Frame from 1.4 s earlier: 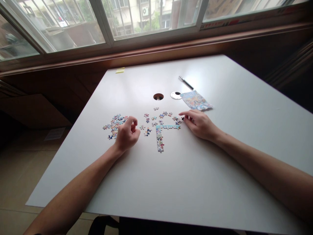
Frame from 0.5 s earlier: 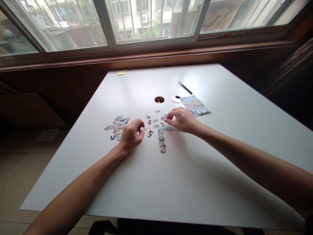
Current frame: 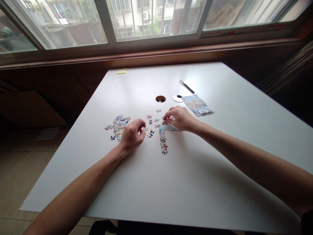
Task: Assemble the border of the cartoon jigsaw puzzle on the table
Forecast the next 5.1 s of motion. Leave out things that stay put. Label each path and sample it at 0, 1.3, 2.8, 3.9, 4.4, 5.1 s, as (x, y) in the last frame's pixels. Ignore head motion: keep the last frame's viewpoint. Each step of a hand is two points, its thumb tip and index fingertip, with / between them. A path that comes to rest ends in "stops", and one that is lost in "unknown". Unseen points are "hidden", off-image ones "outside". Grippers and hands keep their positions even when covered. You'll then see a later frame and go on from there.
dark purple jigsaw edge piece: (164, 123) (167, 126) (170, 159) (165, 156) stops
left hand: (140, 131)/(144, 129) (140, 130)/(144, 129) (142, 129)/(145, 130) (159, 155)/(165, 156) stops
right hand: (166, 119)/(164, 121) (171, 126)/(170, 126) (181, 161)/(175, 164) (175, 157)/(167, 158) (176, 159)/(168, 158) (178, 159)/(170, 159)

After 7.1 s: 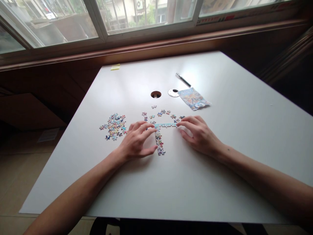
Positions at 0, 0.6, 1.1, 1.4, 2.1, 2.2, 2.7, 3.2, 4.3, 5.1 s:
left hand: (156, 146)/(158, 132) (161, 153)/(159, 131) (160, 152)/(160, 133) (160, 153)/(161, 134) (134, 125)/(138, 125) (136, 125)/(139, 124) (137, 126)/(139, 127) (144, 133)/(146, 128) (143, 134)/(149, 129) unknown
right hand: (182, 131)/(177, 127) (181, 132)/(176, 127) (182, 131)/(176, 126) (182, 132)/(176, 126) (189, 130)/(190, 130) stops

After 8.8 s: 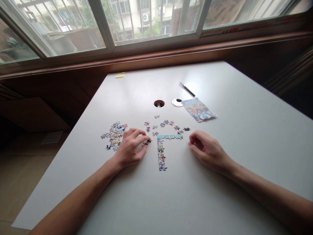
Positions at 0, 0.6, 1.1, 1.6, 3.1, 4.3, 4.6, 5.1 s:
left hand: (144, 145)/(150, 141) (140, 138)/(144, 135) (146, 146)/(145, 142) (141, 138)/(144, 135) (141, 138)/(142, 137) (143, 136)/(143, 135) stops
right hand: (193, 144)/(194, 145) (193, 144)/(194, 145) (192, 144)/(194, 145) (192, 144)/(194, 145) (194, 145)/(194, 145) (194, 161)/(194, 163) stops

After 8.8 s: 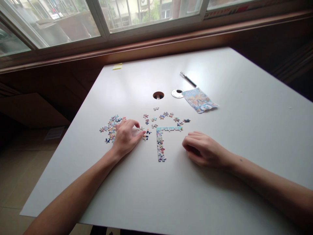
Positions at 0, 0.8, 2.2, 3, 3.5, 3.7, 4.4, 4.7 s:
blue multicolored jigsaw piece: (166, 114) (166, 114) (166, 114) (166, 114) (148, 136) (146, 138) (149, 146) (149, 146)
left hand: (143, 131)/(139, 129) (142, 129)/(143, 126) (149, 126)/(155, 125) (165, 115)/(168, 112) (145, 139)/(147, 135) (143, 141)/(146, 137) (147, 148)/(148, 145) (147, 148)/(146, 146)

